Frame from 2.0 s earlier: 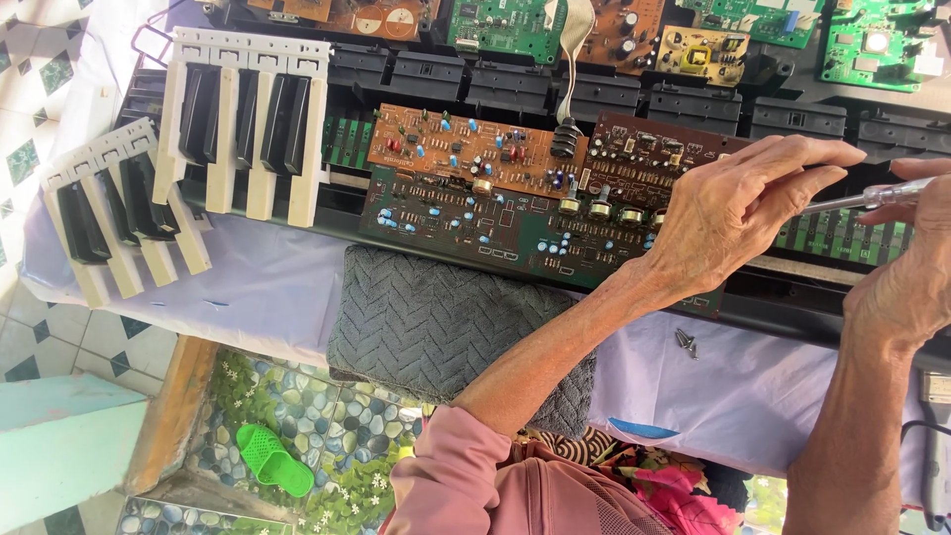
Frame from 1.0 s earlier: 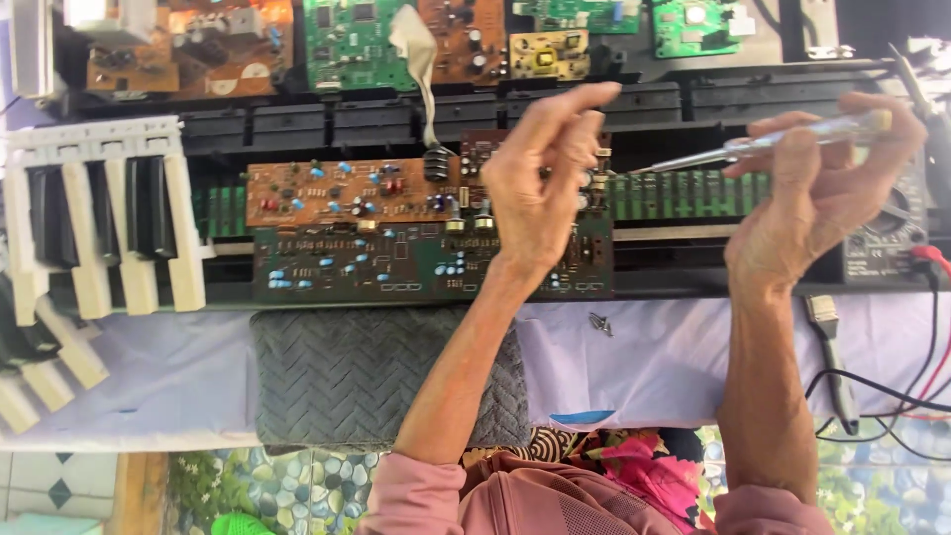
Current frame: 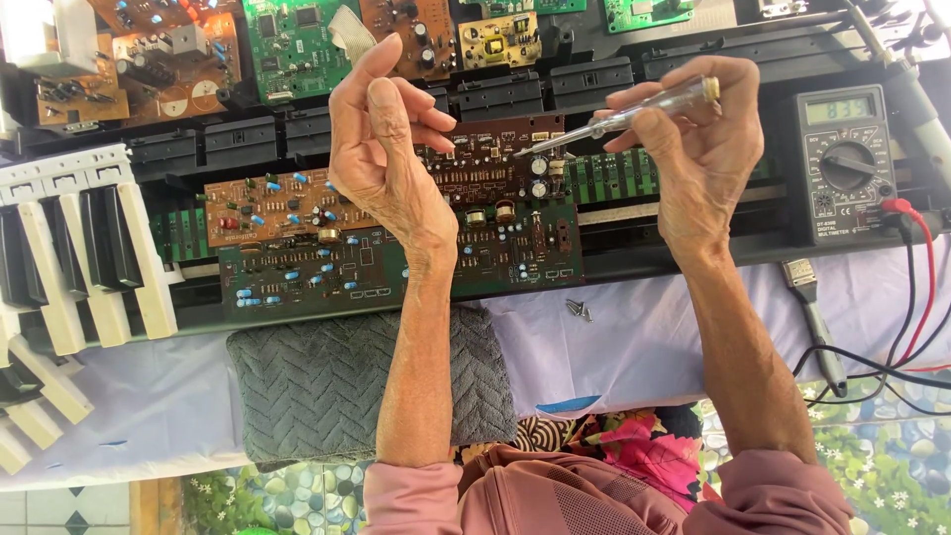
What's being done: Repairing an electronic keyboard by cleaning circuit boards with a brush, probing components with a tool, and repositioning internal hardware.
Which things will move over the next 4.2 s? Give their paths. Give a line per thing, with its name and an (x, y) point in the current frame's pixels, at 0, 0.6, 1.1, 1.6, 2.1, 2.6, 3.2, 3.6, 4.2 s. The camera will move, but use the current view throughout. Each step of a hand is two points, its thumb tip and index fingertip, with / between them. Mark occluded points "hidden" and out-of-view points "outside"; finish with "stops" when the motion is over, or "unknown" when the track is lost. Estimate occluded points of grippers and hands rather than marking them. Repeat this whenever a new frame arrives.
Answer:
clear-handled tester screwdriver: (624, 119) (584, 119) (596, 115) (589, 120) (595, 146) (573, 152) (590, 161) (573, 174) (551, 206)
left hand: (378, 94)/(392, 55) (360, 94)/(375, 58) (362, 95)/(379, 55) (362, 91)/(380, 53) (367, 90)/(385, 56) (377, 96)/(392, 61) (377, 88)/(397, 60) (379, 89)/(420, 99) (449, 102)/(466, 78)
right hand: (641, 104)/(674, 84) (600, 104)/(627, 83) (610, 106)/(644, 81) (597, 111)/(635, 89) (595, 140)/(624, 103) (577, 145)/(583, 96) (595, 164)/(611, 106) (572, 177)/(597, 123) (528, 222)/(535, 195)

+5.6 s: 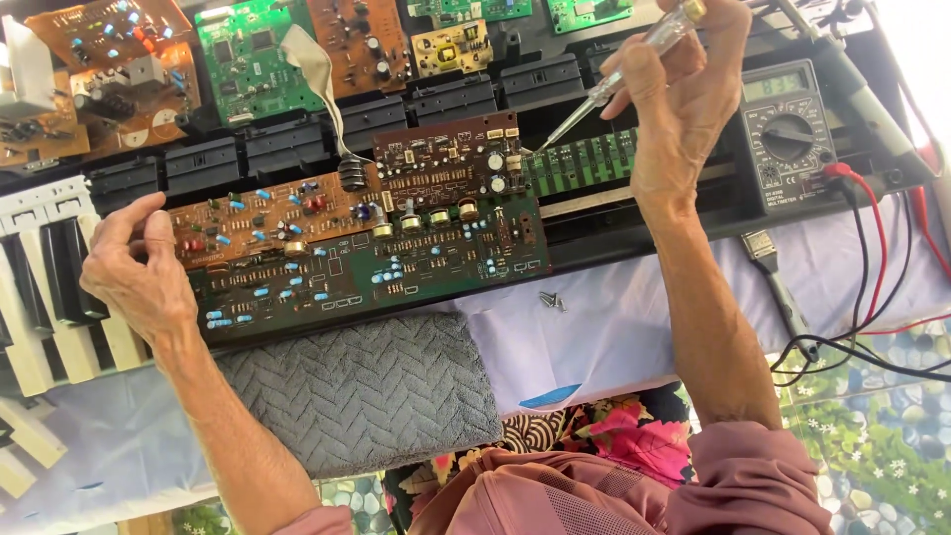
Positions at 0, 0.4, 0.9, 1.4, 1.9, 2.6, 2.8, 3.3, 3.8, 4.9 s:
clear-handled tester screwdriver: (617, 77) (599, 90) (571, 136) (569, 142) (551, 146) (526, 184) (514, 190) (509, 209) (499, 216) (546, 130)
right hand: (634, 46)/(672, 11) (615, 62)/(646, 20) (581, 107)/(597, 65) (566, 126)/(587, 77) (557, 136)/(574, 92) (536, 180)/(534, 112) (518, 188)/(519, 132) (519, 218)/(509, 162) (504, 222)/(496, 175) (571, 110)/(589, 64)

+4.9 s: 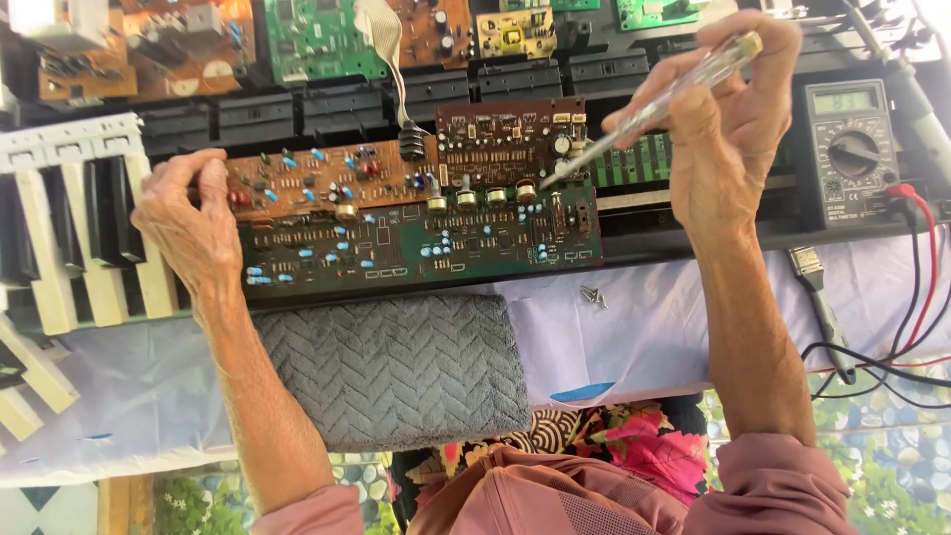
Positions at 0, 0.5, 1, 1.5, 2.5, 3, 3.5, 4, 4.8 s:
clear-handled tester screwdriver: (649, 113) (657, 20) outside outside outside outside outside (649, 122) (757, 321)
right hand: (686, 93)/(706, 50) outside outside outside outside outside outside unknown

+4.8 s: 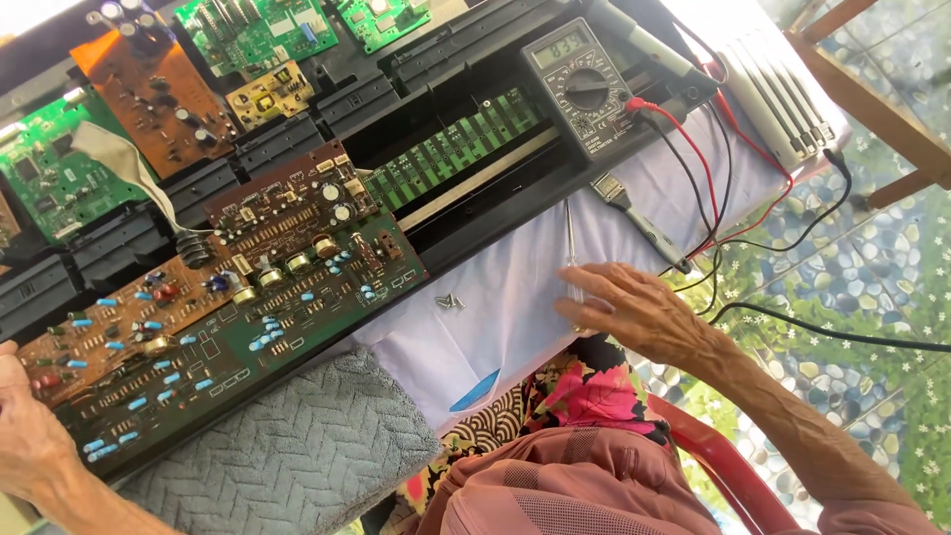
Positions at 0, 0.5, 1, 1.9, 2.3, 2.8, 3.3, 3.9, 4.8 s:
clear-handled tester screwdriver: (572, 260) (595, 241) (595, 241) hidden hidden hidden hidden hidden hidden
small gray-handled paintbrush: (640, 221) (633, 216) (630, 234) (388, 90) (265, 17) outside outside outside outside
left hand: outside/(17, 345) outside/(7, 344) outside/(4, 347) (2, 355)/(10, 345) (5, 352)/(10, 344) (9, 353)/(12, 344) (14, 354)/(14, 343) (20, 359)/(18, 343) (9, 355)/(9, 344)
right hand: (583, 306)/(562, 303) (645, 240)/(632, 212) (630, 241)/(637, 229) unknown

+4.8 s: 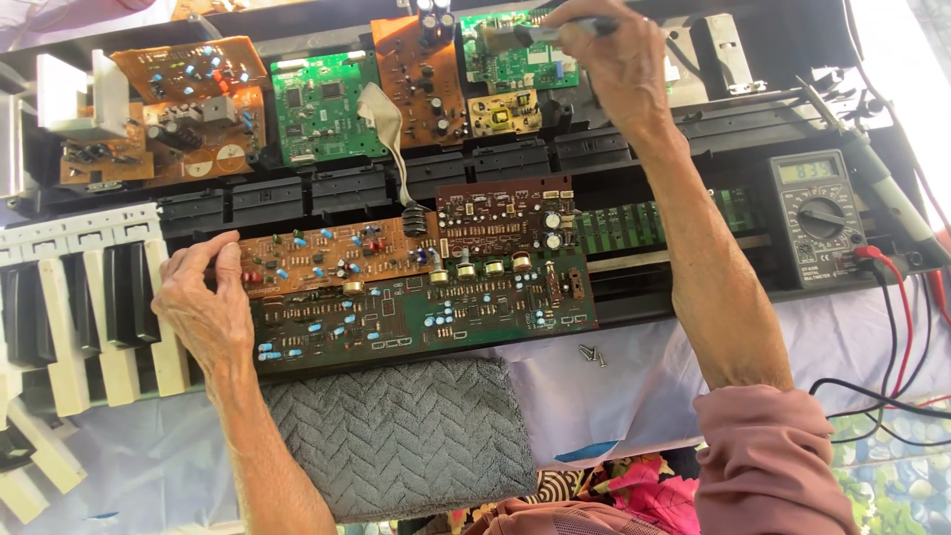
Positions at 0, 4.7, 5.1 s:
small gray-handled paintbrush: (547, 33) hidden (431, 98)

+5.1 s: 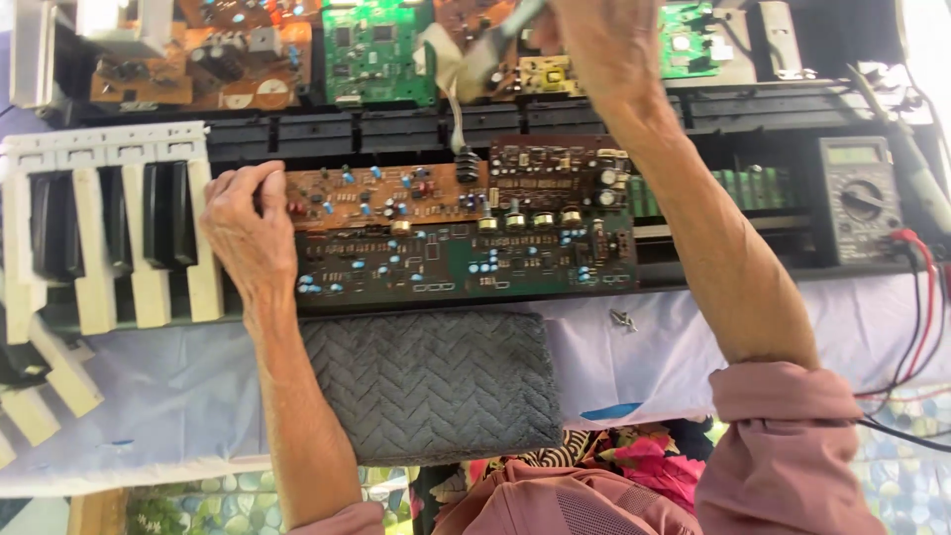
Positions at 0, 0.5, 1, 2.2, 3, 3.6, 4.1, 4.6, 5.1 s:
small gray-handled paintbrush: (510, 30) (696, 63) (771, 67) (778, 92) (785, 150) (794, 153) (840, 132) (859, 113) (841, 98)
left hand: (275, 170)/(279, 167) (276, 176)/(282, 168) (278, 178)/(282, 168) (274, 184)/(281, 170) (276, 189)/(285, 172) (272, 190)/(284, 172) stops
right hand: outside outside/(727, 3) outside (883, 53)/(885, 20) (876, 85)/(864, 59) (861, 80)/(842, 61) (885, 99)/(877, 81) (891, 85)/(901, 51) (856, 75)/(856, 49)

